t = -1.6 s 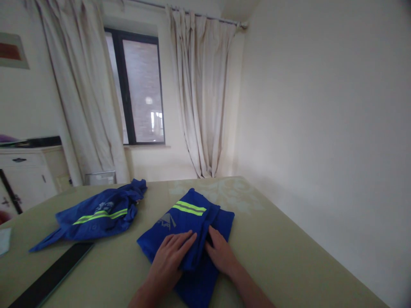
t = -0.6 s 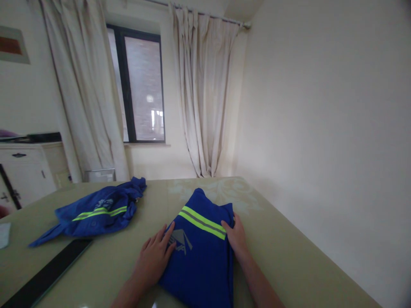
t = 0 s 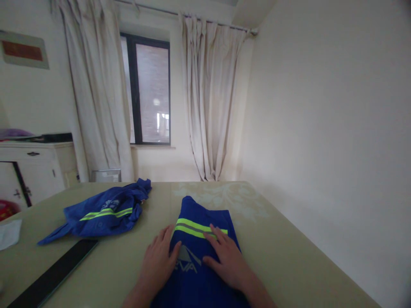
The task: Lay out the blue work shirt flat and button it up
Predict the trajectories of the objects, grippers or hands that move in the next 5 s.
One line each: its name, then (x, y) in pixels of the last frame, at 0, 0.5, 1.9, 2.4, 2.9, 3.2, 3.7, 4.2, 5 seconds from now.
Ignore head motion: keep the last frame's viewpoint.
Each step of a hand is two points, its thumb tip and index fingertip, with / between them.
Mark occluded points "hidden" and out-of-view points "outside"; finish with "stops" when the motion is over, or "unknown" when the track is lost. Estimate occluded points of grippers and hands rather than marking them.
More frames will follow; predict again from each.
folded blue work shirt with reflective stripe: (200, 252) (202, 254) (228, 232) (247, 205) (247, 199) stops
blue short-sleeved button-up work shirt: (106, 213) (106, 213) (106, 213) (107, 212) (123, 225) (191, 252) (199, 262) (191, 261) (192, 260)
left hand: (177, 243)/(175, 227) (184, 248)/(187, 232) (140, 238)/(138, 230) (142, 239)/(138, 229) (164, 247)/(172, 233) (225, 290)/(235, 291) (166, 237)/(167, 240) (150, 224)/(145, 224) (160, 231)/(151, 225)
right hand: (207, 252)/(206, 231) (204, 240)/(205, 225) (203, 271)/(202, 246) (233, 220)/(231, 213) (233, 219)/(233, 208) (231, 220)/(227, 215) (222, 226)/(221, 214) (232, 219)/(233, 209) (231, 219)/(228, 218)

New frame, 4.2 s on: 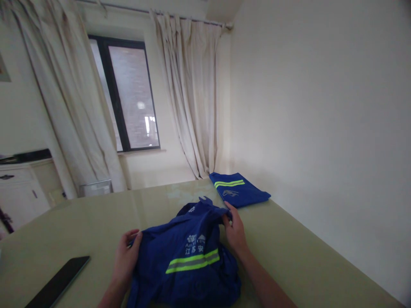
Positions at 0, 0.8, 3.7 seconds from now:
blue short-sleeved button-up work shirt: (186, 259) (188, 258) (198, 256)
left hand: (142, 230)/(138, 231) (154, 236)/(146, 231) (167, 234)/(169, 231)
right hand: (224, 212)/(224, 203) (223, 212)/(221, 211) (223, 214)/(220, 214)

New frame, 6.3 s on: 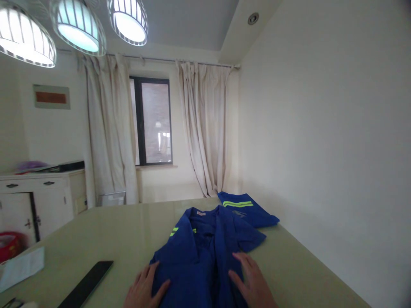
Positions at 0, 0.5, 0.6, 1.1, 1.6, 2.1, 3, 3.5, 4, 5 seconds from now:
blue short-sleeved button-up work shirt: (202, 261) (213, 270) (214, 272) (221, 282) (207, 267) (199, 256) (203, 256) (198, 268) (197, 272) (187, 278)
left hand: (165, 275)/(161, 262) (148, 260)/(150, 258) (147, 271)/(150, 266) (182, 268)/(179, 259) (166, 237)/(167, 232) (183, 239)/(180, 230) (179, 235)/(181, 236) (187, 292)/(184, 268) (180, 286)/(178, 263) (171, 306)/(174, 277)
right hand: (233, 271)/(231, 254) (287, 287)/(273, 281) (304, 285)/(291, 282) (197, 279)/(198, 257) (188, 252)/(192, 239) (186, 233)/(190, 224) outside/(207, 298) outside outside outside

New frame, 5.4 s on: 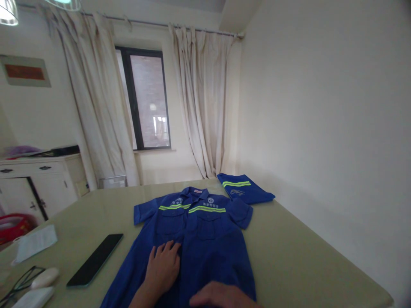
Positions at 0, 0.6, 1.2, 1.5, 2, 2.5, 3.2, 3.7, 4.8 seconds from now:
blue short-sleeved button-up work shirt: (189, 240) (190, 232) (190, 222) (193, 219) (192, 218) stops
left hand: (175, 254)/(180, 244) (194, 237)/(191, 224) (197, 218)/(192, 210) (192, 208)/(190, 202) (191, 223)/(191, 213) (187, 231)/(191, 225) (188, 239)/(190, 244) (193, 246)/(196, 247) (198, 237)/(202, 237)
right hand: outside/(192, 304) (230, 204)/(226, 205) (225, 198)/(221, 192) (199, 244)/(199, 226) (201, 223)/(201, 215) (202, 258)/(202, 249) (203, 263)/(201, 259) (220, 213)/(219, 213) (205, 226)/(202, 226)

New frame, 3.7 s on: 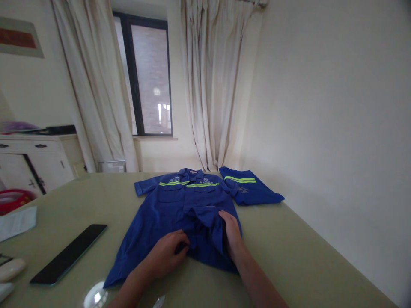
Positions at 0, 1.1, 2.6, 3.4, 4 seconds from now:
left hand: (185, 247)/(189, 249) (191, 240)/(196, 239) (190, 238)/(194, 227) (190, 237)/(193, 240) (194, 247)/(194, 245)
right hand: (219, 212)/(218, 212) (201, 227)/(196, 227) (197, 233)/(198, 241) (195, 231)/(196, 236) (195, 242)/(193, 243)

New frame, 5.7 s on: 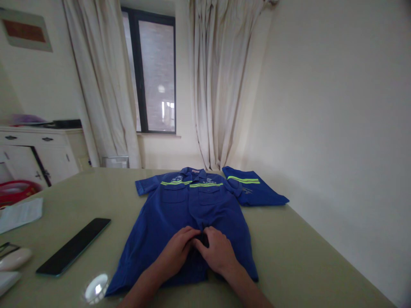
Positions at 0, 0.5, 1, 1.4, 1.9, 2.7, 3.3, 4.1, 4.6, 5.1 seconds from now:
left hand: (194, 240)/(204, 234) (193, 236)/(197, 232) (190, 236)/(194, 234) (191, 235)/(197, 236) (190, 234)/(199, 225) (188, 237)/(197, 228) (189, 231)/(195, 232) (187, 245)/(192, 244) (191, 236)/(191, 234) (197, 233)/(190, 239)
right hand: (196, 239)/(202, 239) (206, 223)/(202, 224) (202, 232)/(198, 232) (201, 236)/(198, 236) (201, 226)/(198, 240) (197, 234)/(193, 230) (197, 234)/(194, 235) (196, 244)/(194, 242) (197, 233)/(196, 235) (200, 228)/(198, 232)

